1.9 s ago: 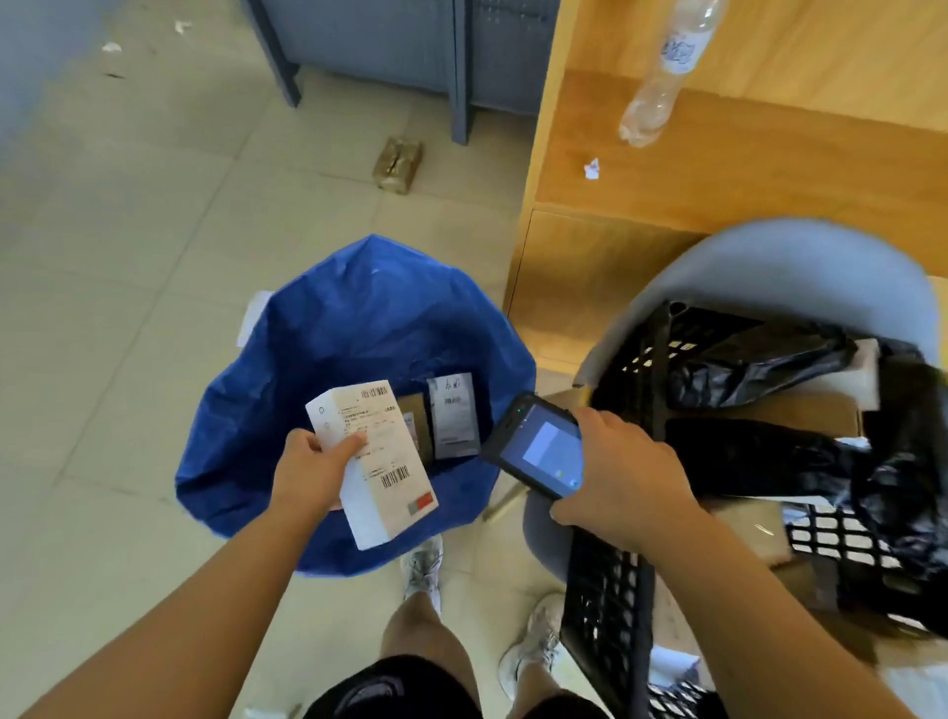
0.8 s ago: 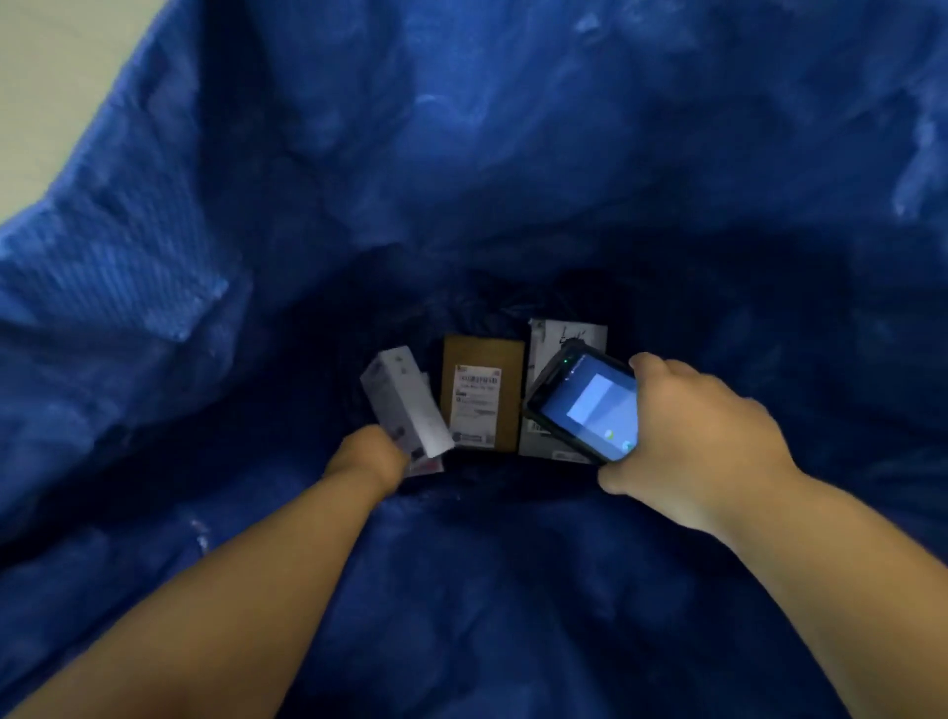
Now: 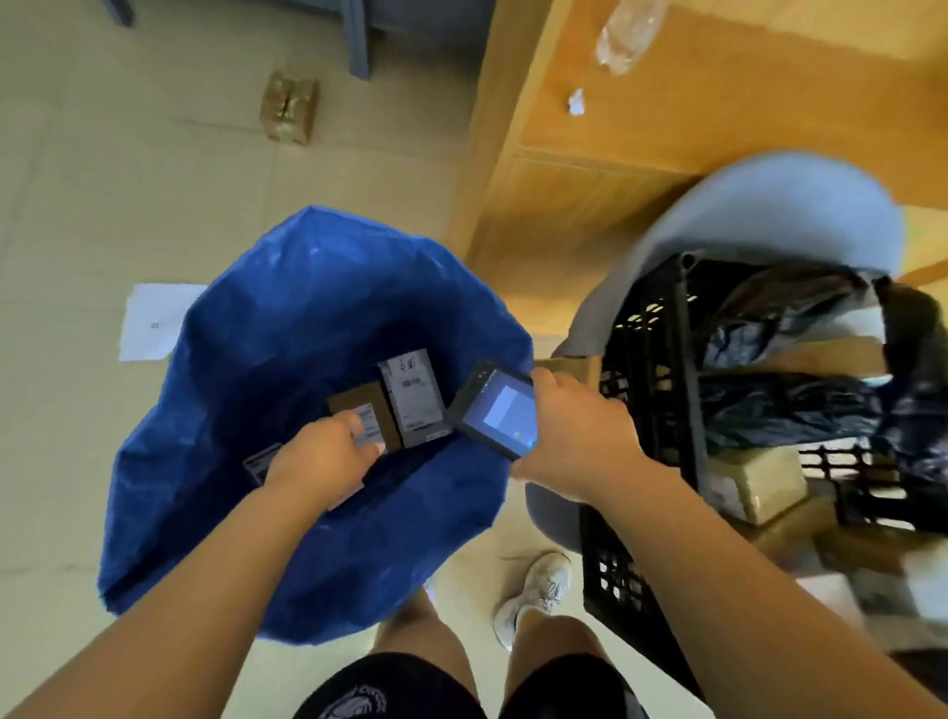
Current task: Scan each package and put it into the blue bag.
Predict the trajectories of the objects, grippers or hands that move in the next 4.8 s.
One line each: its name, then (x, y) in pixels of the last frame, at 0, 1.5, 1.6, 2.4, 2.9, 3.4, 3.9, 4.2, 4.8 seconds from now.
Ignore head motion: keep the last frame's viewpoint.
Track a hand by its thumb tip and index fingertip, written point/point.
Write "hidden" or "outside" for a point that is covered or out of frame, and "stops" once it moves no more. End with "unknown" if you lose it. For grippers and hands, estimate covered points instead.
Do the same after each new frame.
black handheld scanner: (498, 412) outside outside outside outside outside outside outside outside
white labeled box: (834, 600) (790, 586) (791, 587) (809, 588) (837, 571) outside outside outside outside
left hand: (377, 438)/(362, 439) (761, 618)/(727, 582) (746, 642)/(729, 582) (756, 567)/(776, 524) (763, 552)/(793, 496) outside (841, 508)/(908, 454) (881, 478)/(852, 414) (907, 380)/(860, 349)
right hand: (510, 464)/(529, 398) outside outside outside outside outside outside outside outside

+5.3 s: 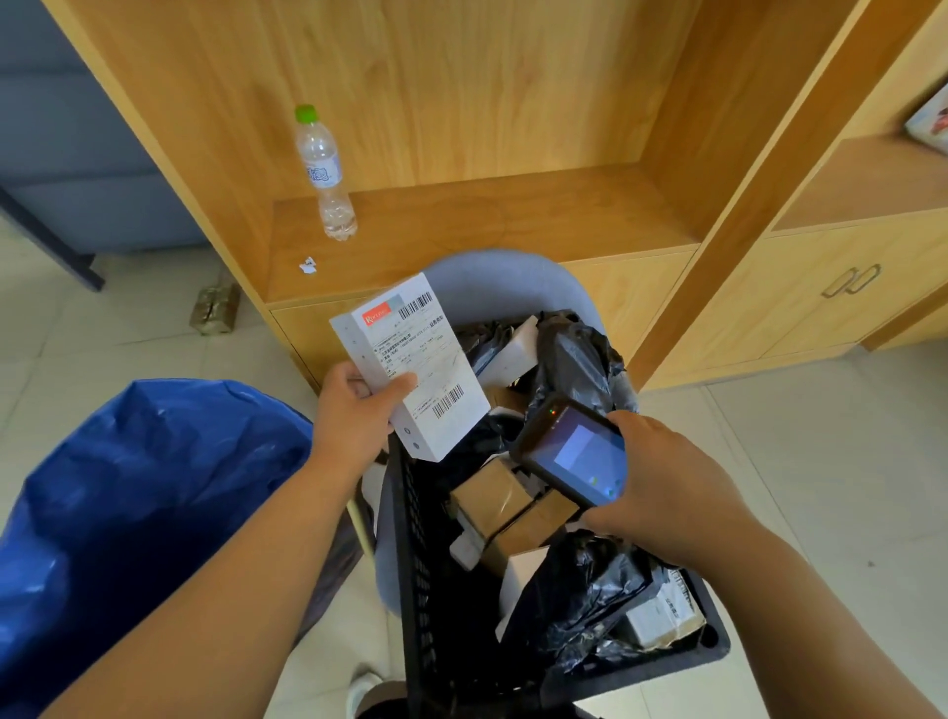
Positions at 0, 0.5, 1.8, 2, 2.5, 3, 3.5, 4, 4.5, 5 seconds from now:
black handheld scanner: (575, 452) (375, 458) (238, 520) (239, 525) (205, 506) (308, 502) (579, 486) (635, 506) (639, 509) (664, 471)
white labeled box: (412, 366) (236, 502) (209, 607) stops
small brown cardboard box: (492, 497) (492, 497) (492, 497) (492, 497) (492, 497) (492, 497) (492, 497) (499, 497) (481, 504) (496, 424)
left hand: (407, 379)/(378, 367) (215, 493)/(193, 498) (190, 611)/(186, 611) (188, 624)/(190, 621) (163, 574)/(164, 578) (244, 522)/(245, 516) (447, 496)/(442, 485) (481, 540)/(507, 476) (477, 547)/(491, 464) (498, 426)/(434, 364)
right hand: (572, 511)/(598, 422) (379, 513)/(391, 412) (246, 539)/(247, 504) (246, 544)/(248, 507) (210, 535)/(221, 489) (302, 548)/(339, 467) (571, 541)/(614, 456) (625, 565)/(661, 484) (628, 568)/(664, 488) (646, 527)/(690, 453)

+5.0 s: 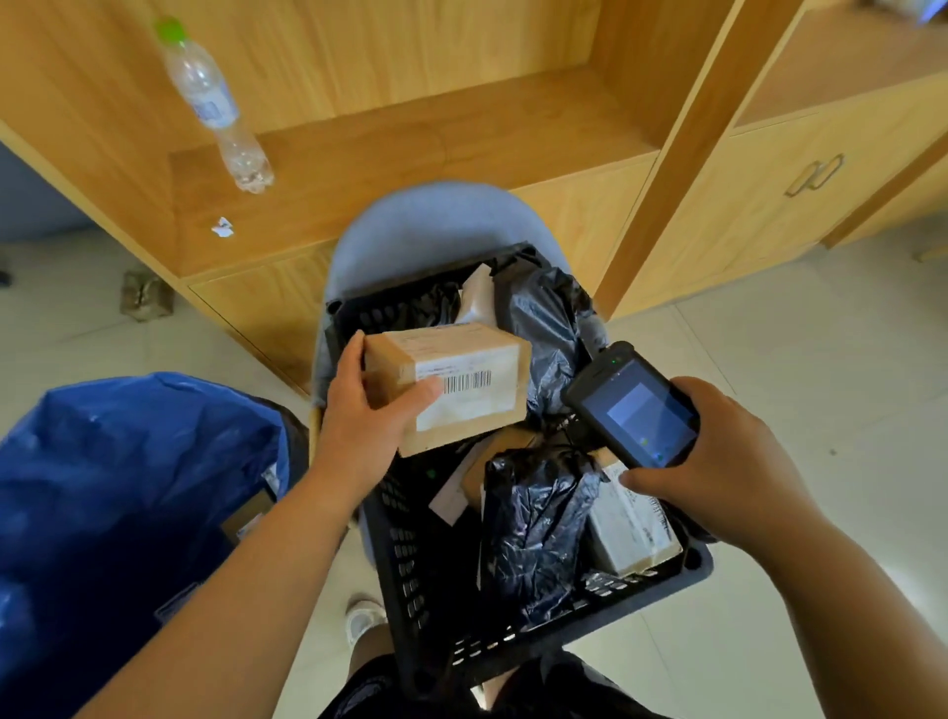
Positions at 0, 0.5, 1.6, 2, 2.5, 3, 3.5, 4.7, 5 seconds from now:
black handheld scanner: (634, 409) (670, 413) (623, 397) (589, 405) (468, 400) (187, 505) (139, 517) (186, 494) (372, 487)
small brown cardboard box: (447, 385) (524, 422) (471, 380) (434, 389) (317, 421) (107, 608) (133, 620) (230, 604) (230, 604)
left hand: (446, 389)/(370, 327) (505, 456)/(459, 352) (463, 443)/(420, 325) (429, 451)/(384, 337) (323, 482)/(212, 390) (95, 616)/(15, 617) (129, 622)/(62, 623) (137, 555)/(136, 540) (229, 521)/(226, 501)
right hand: (620, 471)/(660, 386) (658, 475)/(698, 388) (615, 462)/(650, 369) (593, 469)/(617, 378) (476, 471)/(488, 364) (204, 555)/(208, 465) (152, 548)/(154, 496) (180, 555)/(216, 460) (363, 562)/(408, 434)

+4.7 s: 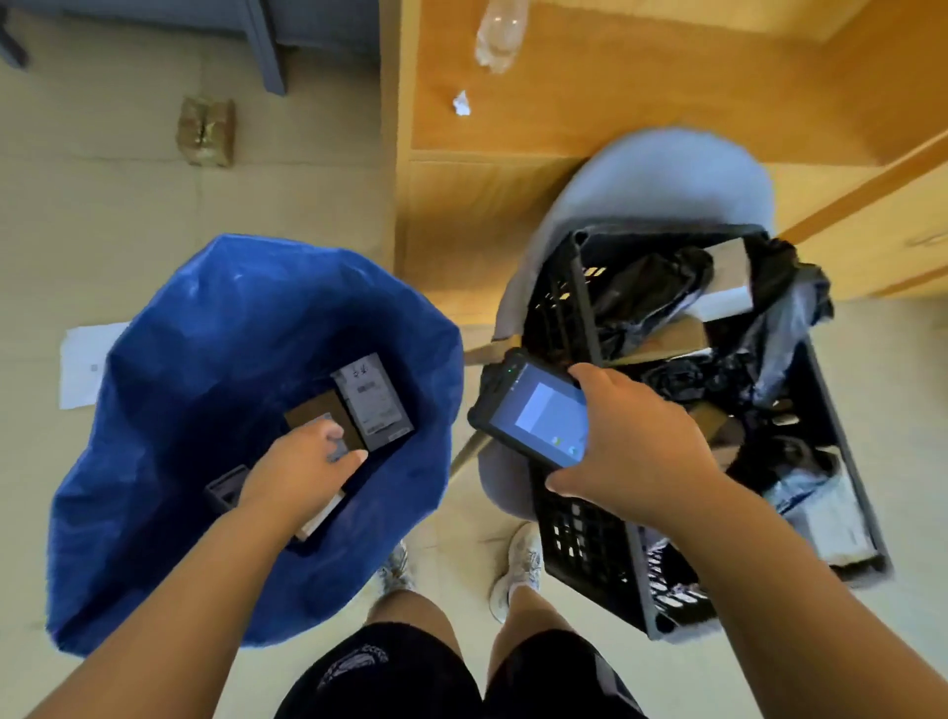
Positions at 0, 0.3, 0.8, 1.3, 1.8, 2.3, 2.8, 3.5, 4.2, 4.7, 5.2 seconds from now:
black handheld scanner: (533, 412) (779, 457) outside outside outside outside outside outside (683, 408) (424, 390) (340, 388)
black plastic-wrapped package: (781, 471) (779, 487) (777, 513) (780, 460) (810, 395) (714, 415) (760, 391) (725, 364) (458, 464) (274, 481) (292, 467)
left hand: (362, 448)/(341, 430) (514, 442)/(489, 418) (818, 488)/(761, 425) (822, 443)/(782, 363) (834, 478)/(854, 433) (739, 416)/(686, 420) (805, 399)/(790, 366) (791, 383)/(755, 330) (495, 464)/(454, 446) (270, 465)/(232, 461) (275, 468)/(269, 474)
right hand: (540, 475)/(563, 384) (780, 528)/(818, 414) outside outside outside outside outside outside (703, 466)/(695, 372) (439, 424)/(442, 361) (354, 414)/(351, 372)

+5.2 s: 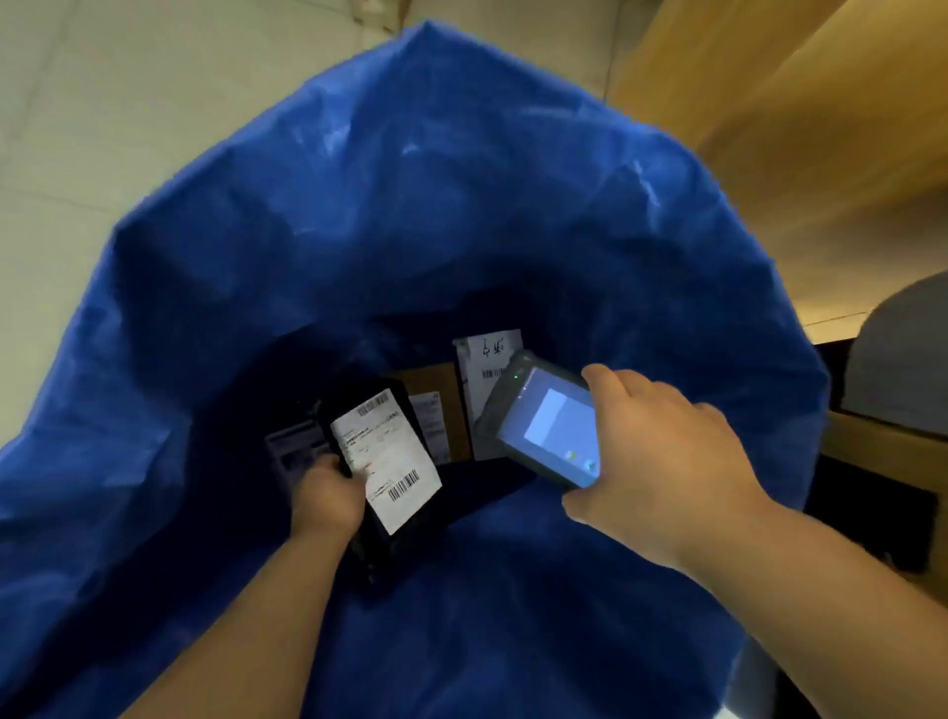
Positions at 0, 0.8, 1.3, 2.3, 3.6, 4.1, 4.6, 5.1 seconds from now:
black handheld scanner: (545, 421) (765, 539) hidden hidden hidden hidden hidden hidden
black plastic-wrapped package: (381, 463) (390, 420) stops
left hand: (364, 472)/(352, 475) (428, 507)/(406, 511) outside outside unknown
right hand: (560, 483)/(577, 396) (790, 679)/(859, 522) unknown

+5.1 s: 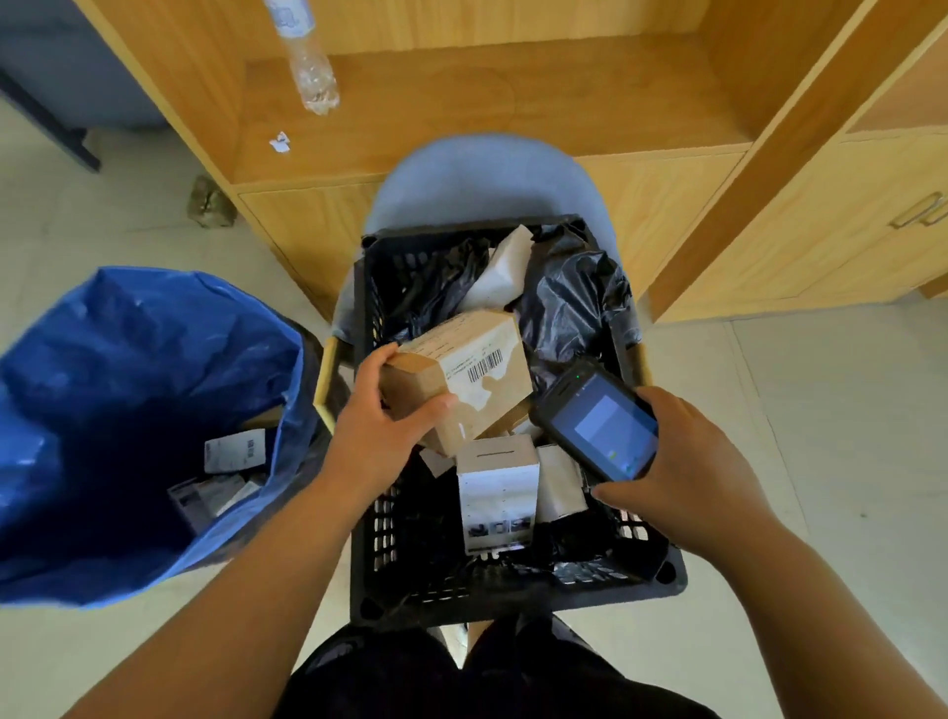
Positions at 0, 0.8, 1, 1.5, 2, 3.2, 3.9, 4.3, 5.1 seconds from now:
black handheld scanner: (600, 424) (223, 406) (190, 390) (200, 390) (192, 362) (611, 391) (624, 404) (643, 391) (653, 433)
taped brown box with torn label: (458, 378) (190, 467) (182, 461) (206, 457) (216, 460) stops
flat brown box with handwritten note: (467, 333) (467, 333) (467, 333) hidden hidden (490, 330) (485, 320) (455, 322) (505, 429)
left hand: (452, 396)/(402, 337) (150, 477)/(111, 461) (140, 462)/(108, 459) (173, 465)/(161, 471) (158, 440)/(156, 446) (489, 343)/(485, 299) (456, 345)/(446, 299) (414, 245)/(394, 228) (473, 391)/(432, 354)
right hand: (593, 488)/(628, 392) (232, 446)/(245, 381) (196, 425)/(209, 369) (204, 420)/(214, 374) (184, 399)/(213, 345) (604, 442)/(640, 384) (610, 458)/(652, 391) (623, 447)/(676, 379) (629, 493)/(682, 430)

